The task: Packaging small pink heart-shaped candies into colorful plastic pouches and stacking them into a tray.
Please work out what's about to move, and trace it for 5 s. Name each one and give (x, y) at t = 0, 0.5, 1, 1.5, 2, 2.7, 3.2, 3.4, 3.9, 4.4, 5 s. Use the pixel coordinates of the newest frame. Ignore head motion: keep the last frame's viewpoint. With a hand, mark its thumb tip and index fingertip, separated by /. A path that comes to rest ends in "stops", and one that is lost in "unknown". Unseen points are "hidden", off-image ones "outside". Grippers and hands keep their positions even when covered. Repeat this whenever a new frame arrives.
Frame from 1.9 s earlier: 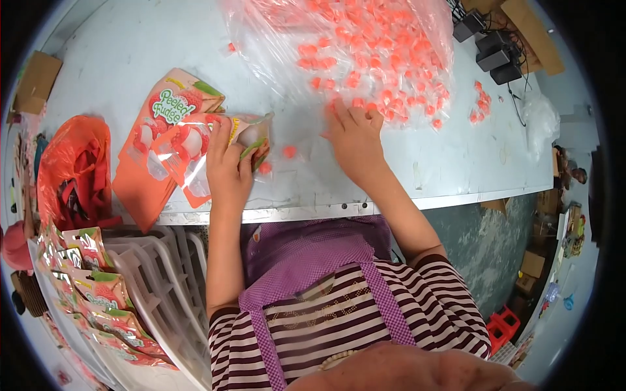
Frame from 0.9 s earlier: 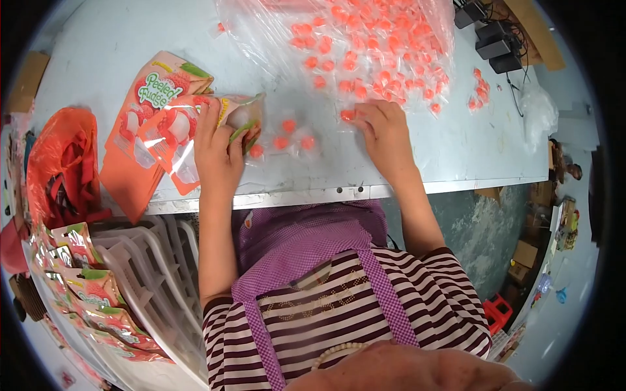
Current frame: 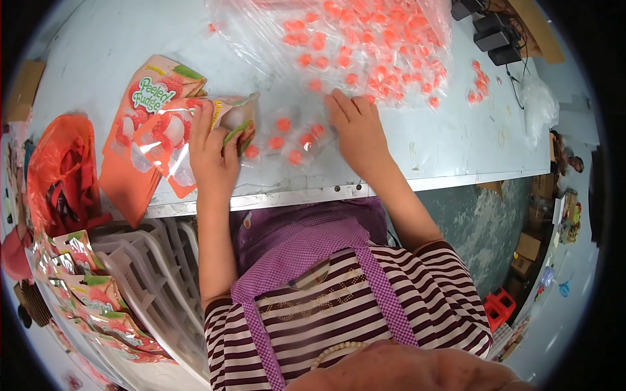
colorful candy pouch: (191, 138) (191, 137) (190, 138) (189, 138) (188, 140) (189, 139) (189, 139) (189, 139) (189, 139) (190, 138) (176, 121)
bunch of wrapped pink candies: hidden hidden hidden hidden hidden hidden hidden hidden (311, 116) (301, 128) (306, 120)
small cluster of wrapped pink candies: (307, 142) (307, 142) (307, 142) (288, 171) (288, 173) (288, 173) (288, 173) (288, 173) (288, 173) hidden hidden
left hand: (230, 133)/(224, 135) (230, 134)/(223, 134) (230, 133)/(223, 135) (229, 135)/(223, 136) (229, 135)/(223, 136) (228, 135)/(223, 137) (229, 135)/(224, 135) (229, 135)/(224, 136) (230, 134)/(223, 136) (231, 133)/(225, 134) (210, 134)/(200, 130)
right hand: (336, 121)/(329, 100) (352, 105)/(352, 80) (342, 125)/(341, 97) (292, 116)/(291, 86) (316, 104)/(310, 89) (320, 85)/(314, 73) (352, 64)/(343, 54) (337, 67)/(332, 55) (324, 84)/(321, 65) (300, 156)/(284, 114) (300, 142)/(297, 126)

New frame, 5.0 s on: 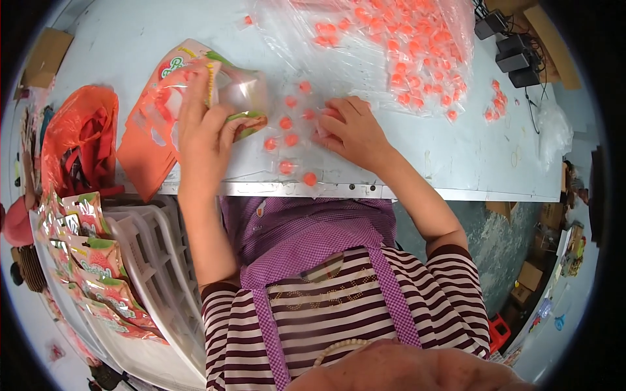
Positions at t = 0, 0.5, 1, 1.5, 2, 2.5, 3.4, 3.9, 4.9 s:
colorful candy pouch: (203, 103) (206, 118) (205, 116) (203, 114) (218, 107) (212, 116) (219, 120) (221, 119) (237, 123)
bunch of wrapped pink candies: (328, 119) (353, 100) (269, 89) (252, 87) hidden hidden hidden hidden hidden
bunch of wrapped pink candies: (292, 137) (292, 137) (292, 137) (292, 137) (292, 137) (292, 137) (280, 140) (273, 151) (265, 95)
left hand: (235, 119)/(226, 114) (247, 129)/(238, 119) (250, 127)/(242, 119) (252, 122)/(244, 113) (223, 124)/(211, 119) (201, 136)/(189, 136) (207, 145)/(195, 142) (207, 150)/(196, 150) (272, 123)/(264, 115)
right hand: (319, 139)/(319, 123) (326, 103)/(333, 99) (254, 88)/(256, 81) (243, 82)/(241, 70) (235, 161)/(219, 98) (326, 108)/(326, 81) (295, 197)/(264, 145) (283, 177)/(261, 153) (303, 64)/(284, 56)

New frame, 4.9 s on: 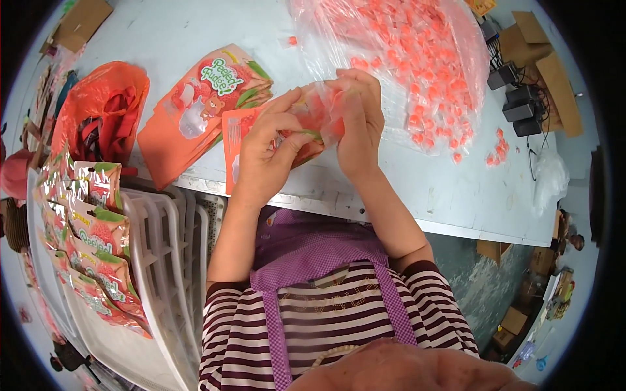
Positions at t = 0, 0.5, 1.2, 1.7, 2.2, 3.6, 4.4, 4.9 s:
colorful candy pouch: (274, 132) (276, 126) (289, 159) (294, 166) (278, 117) (286, 160) (297, 200) (60, 329)
bunch of wrapped pink candies: (333, 109) (317, 101) hidden hidden hidden hidden hidden hidden
left hand: (305, 139)/(300, 130) (307, 134)/(304, 126) (317, 182)/(314, 183) (262, 191)/(256, 186) (237, 150)/(238, 133) (266, 164)/(262, 153) (282, 208)/(285, 181) (86, 326)/(86, 318)
right hand: (347, 93)/(329, 82) (336, 94)/(330, 84) (317, 193)/(302, 171) (371, 145)/(363, 93) (318, 93)/(321, 96) (309, 137)/(315, 127) (325, 176)/(315, 178) (379, 117)/(369, 96)

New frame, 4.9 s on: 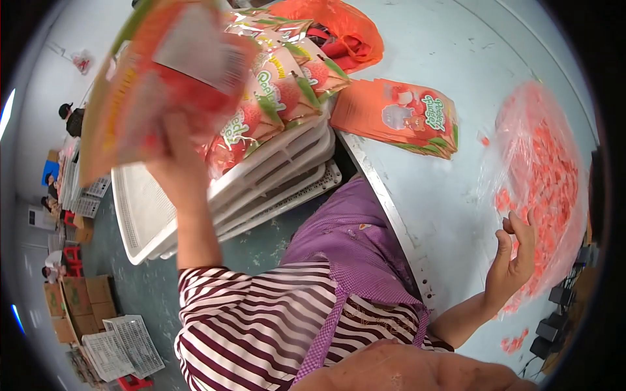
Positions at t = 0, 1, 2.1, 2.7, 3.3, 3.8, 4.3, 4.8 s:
colorful candy pouch: (166, 83) (228, 110) stops
colorful candy pouch: (399, 114) (399, 116) (401, 150) (416, 167) (411, 162) stops
small cluster of wrapped pink candies: hidden hidden hidden hidden (496, 275) (495, 272) (465, 277) (464, 281)
left hand: (182, 115)/(189, 112) (425, 149)/(429, 121) (424, 184)/(420, 176) (409, 192)/(434, 193) (409, 191)/(414, 185) (424, 186)/(422, 181) stops
right hand: (501, 231)/(508, 215) (465, 182)/(467, 173) (418, 194)/(425, 197) (436, 198)/(436, 181) (434, 201)/(432, 186) (501, 262)/(515, 258) (465, 280)/(475, 271) (458, 292)/(475, 285)

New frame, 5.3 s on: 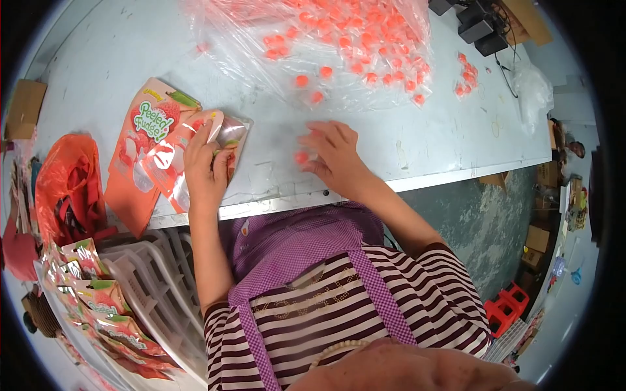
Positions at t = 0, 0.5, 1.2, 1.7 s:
right hand: (310, 160)/(305, 134) (328, 114)/(329, 93) (302, 107)/(300, 81) (344, 89)/(349, 71)

